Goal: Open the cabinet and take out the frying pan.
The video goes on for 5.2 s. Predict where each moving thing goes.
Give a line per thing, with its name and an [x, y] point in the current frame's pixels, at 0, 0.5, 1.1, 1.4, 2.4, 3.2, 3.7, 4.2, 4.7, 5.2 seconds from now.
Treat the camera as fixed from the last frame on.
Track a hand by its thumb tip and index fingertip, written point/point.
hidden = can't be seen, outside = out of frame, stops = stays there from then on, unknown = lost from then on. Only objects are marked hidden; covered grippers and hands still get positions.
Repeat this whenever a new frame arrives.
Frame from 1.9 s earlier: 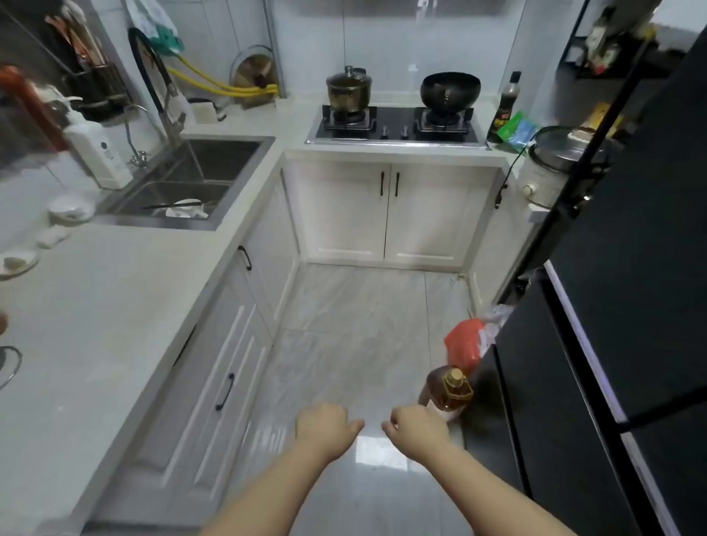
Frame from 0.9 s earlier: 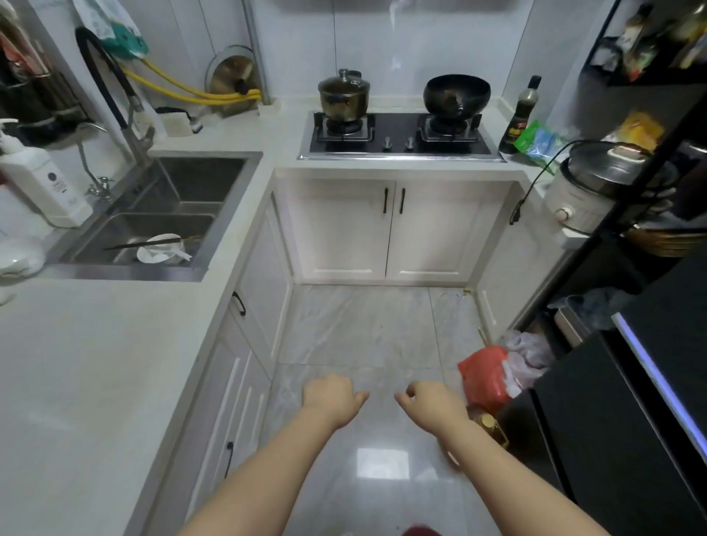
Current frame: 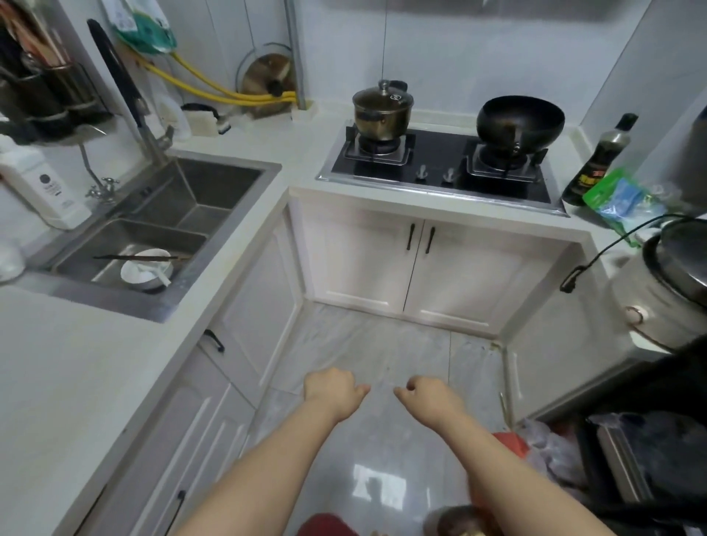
white cabinet door with black handle: [356, 262] [356, 262] [356, 262] [356, 262] [356, 262] [359, 266] [359, 268] [352, 265] [339, 268] [328, 272]
left hand: [365, 381]/[341, 387] [353, 325]/[334, 332] [354, 286]/[336, 294] [378, 272]/[361, 282] [400, 237]/[391, 246] [405, 231]/[408, 232] [406, 238]/[409, 242] [398, 244]/[401, 257] [368, 238]/[352, 231] [349, 253]/[339, 239]
right hand: [398, 384]/[410, 391] [380, 326]/[391, 335] [376, 286]/[387, 296] [398, 268]/[407, 280] [407, 238]/[412, 246] [412, 231]/[409, 235] [411, 236]/[408, 238] [405, 240]/[408, 239] [392, 256]/[388, 257] [360, 275]/[357, 272]

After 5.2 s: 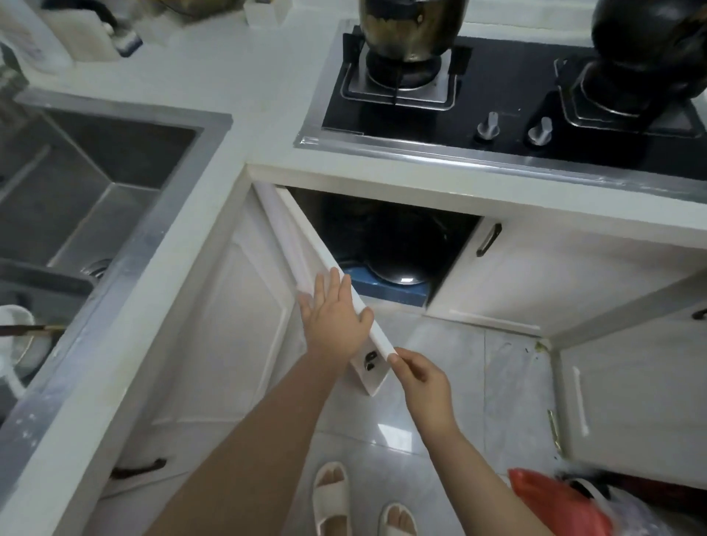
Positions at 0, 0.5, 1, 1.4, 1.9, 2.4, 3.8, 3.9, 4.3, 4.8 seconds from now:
white cabinet door with black handle: [326, 285] [292, 281] [275, 288] [267, 275] [266, 284] [281, 270] stops
black frying pan: [400, 252] [400, 252] [400, 252] [400, 252] [400, 252] [400, 252] [400, 252] [400, 252] [400, 252] [396, 266]
glass lid with black knob: [400, 248] [400, 248] [400, 248] [400, 248] [400, 248] [400, 248] [400, 248] [400, 248] [400, 248] [397, 263]
left hand: [367, 302]/[345, 269] [307, 333]/[294, 291] [233, 342]/[233, 297] [197, 340]/[220, 310] [221, 341]/[226, 320] [319, 350]/[311, 339] [359, 291]/[351, 276] [364, 285]/[356, 268] [361, 269]/[354, 252] [353, 274]/[348, 267]
right hand: [391, 355]/[386, 354] [296, 391]/[307, 360] [215, 391]/[234, 362] [176, 388]/[201, 366] [263, 368]/[277, 355] [359, 355]/[368, 337] [388, 297]/[401, 295] [391, 293]/[403, 291] [395, 279]/[403, 286] [399, 281]/[406, 286]

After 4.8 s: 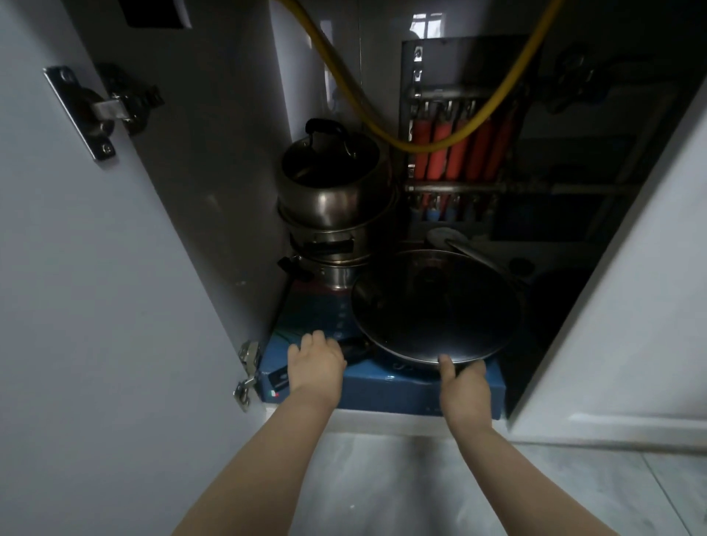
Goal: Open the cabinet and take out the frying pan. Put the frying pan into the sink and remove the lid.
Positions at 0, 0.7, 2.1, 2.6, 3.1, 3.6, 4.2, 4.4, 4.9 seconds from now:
black frying pan: [435, 313] [434, 316] [412, 324] [491, 154] hidden hidden hidden hidden hidden
glass lid with black knob: [436, 305] [434, 308] [411, 315] [488, 116] hidden hidden hidden hidden hidden
left hand: [340, 356]/[327, 342] [374, 371]/[348, 380] [369, 453]/[372, 458] unknown
right hand: [447, 353]/[463, 365] [450, 346]/[487, 340] [460, 370]/[499, 326] unknown

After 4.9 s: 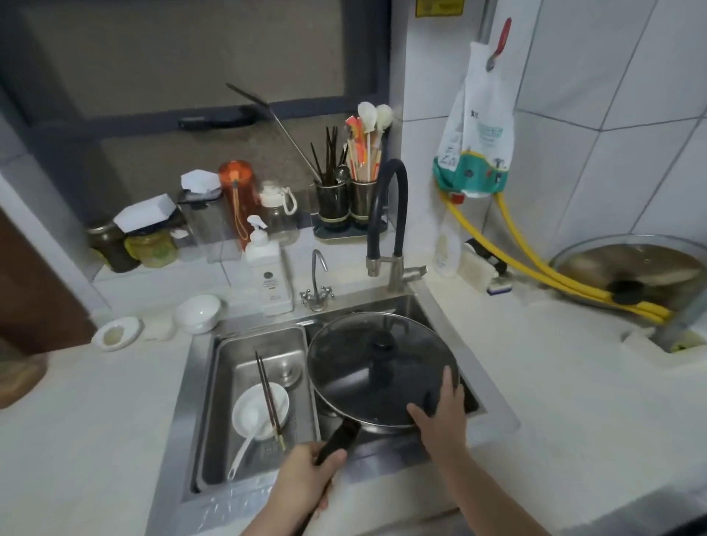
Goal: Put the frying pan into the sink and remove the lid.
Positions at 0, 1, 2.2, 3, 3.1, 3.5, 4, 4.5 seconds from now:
glass lid with black knob: [382, 367] [377, 363] [377, 364] [376, 367] [376, 367] [376, 371] [376, 364] [381, 348]
left hand: [341, 453]/[338, 461] [339, 410]/[336, 423] [343, 416]/[332, 409] [372, 357]/[371, 348] [374, 356]/[371, 348] [377, 360]/[375, 352] [379, 355]/[378, 344] [400, 334]/[394, 323]
right hand: [408, 404]/[444, 366] [387, 395]/[401, 378] [380, 388]/[388, 380] [388, 362]/[395, 351] [387, 362]/[394, 349] [380, 360]/[380, 351] [385, 357]/[383, 347] [396, 341]/[396, 331]

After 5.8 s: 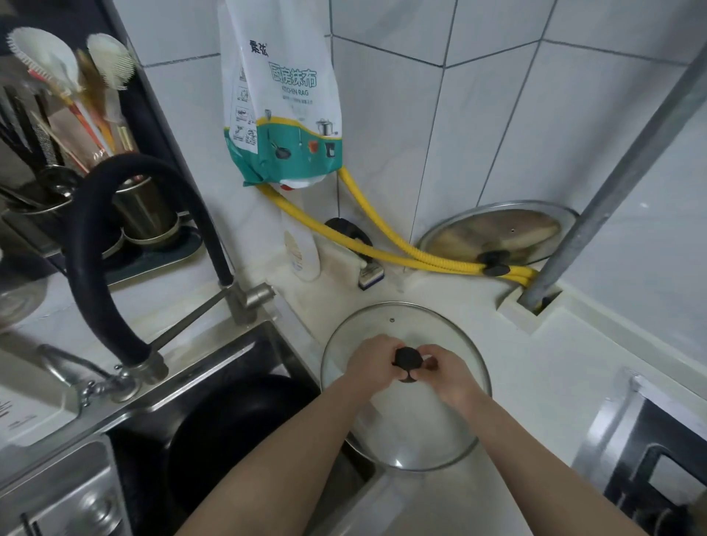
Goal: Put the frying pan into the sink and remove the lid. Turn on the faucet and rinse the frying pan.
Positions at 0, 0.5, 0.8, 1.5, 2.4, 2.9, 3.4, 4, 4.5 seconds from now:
glass lid with black knob: [405, 385] [409, 384] [414, 382] [425, 360] stops
left hand: [405, 375]/[405, 358] [407, 372]/[405, 357] [399, 366]/[392, 339] [229, 401]/[221, 388] [210, 397]/[218, 406] [214, 409]/[217, 422] [211, 464]/[212, 462] outside/[199, 531] [207, 530]/[206, 505]
right hand: [413, 374]/[414, 355] [418, 370]/[417, 352] [413, 364]/[412, 346] [241, 371]/[249, 351] [275, 293]/[276, 289] [279, 292]/[277, 288] [244, 368]/[246, 355] [189, 408]/[189, 405] [197, 421]/[196, 412]

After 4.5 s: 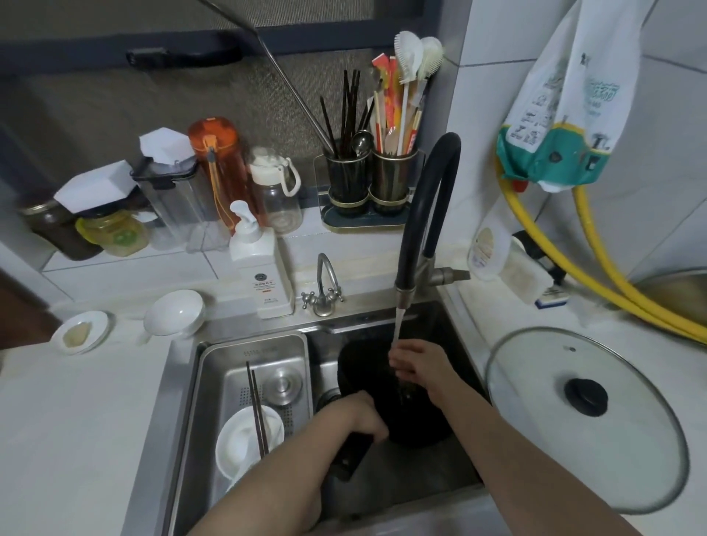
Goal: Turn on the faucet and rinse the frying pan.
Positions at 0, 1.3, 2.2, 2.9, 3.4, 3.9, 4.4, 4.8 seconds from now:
black frying pan: [398, 390] [410, 378] [396, 395] [389, 399] [402, 362] [394, 364] [391, 368] [392, 393]
left hand: [378, 437]/[372, 420] [396, 327]/[401, 330] [381, 416]/[381, 419] [344, 425]/[343, 415] [332, 378]/[321, 369] [321, 365]/[318, 366] [321, 384]/[321, 382] [324, 418]/[321, 417]
right hand: [392, 353]/[390, 347] [399, 321]/[391, 321] [375, 422]/[369, 424] [444, 484]/[440, 471] [501, 516]/[471, 462] outside/[464, 473] [485, 528]/[478, 497] outside/[500, 515]

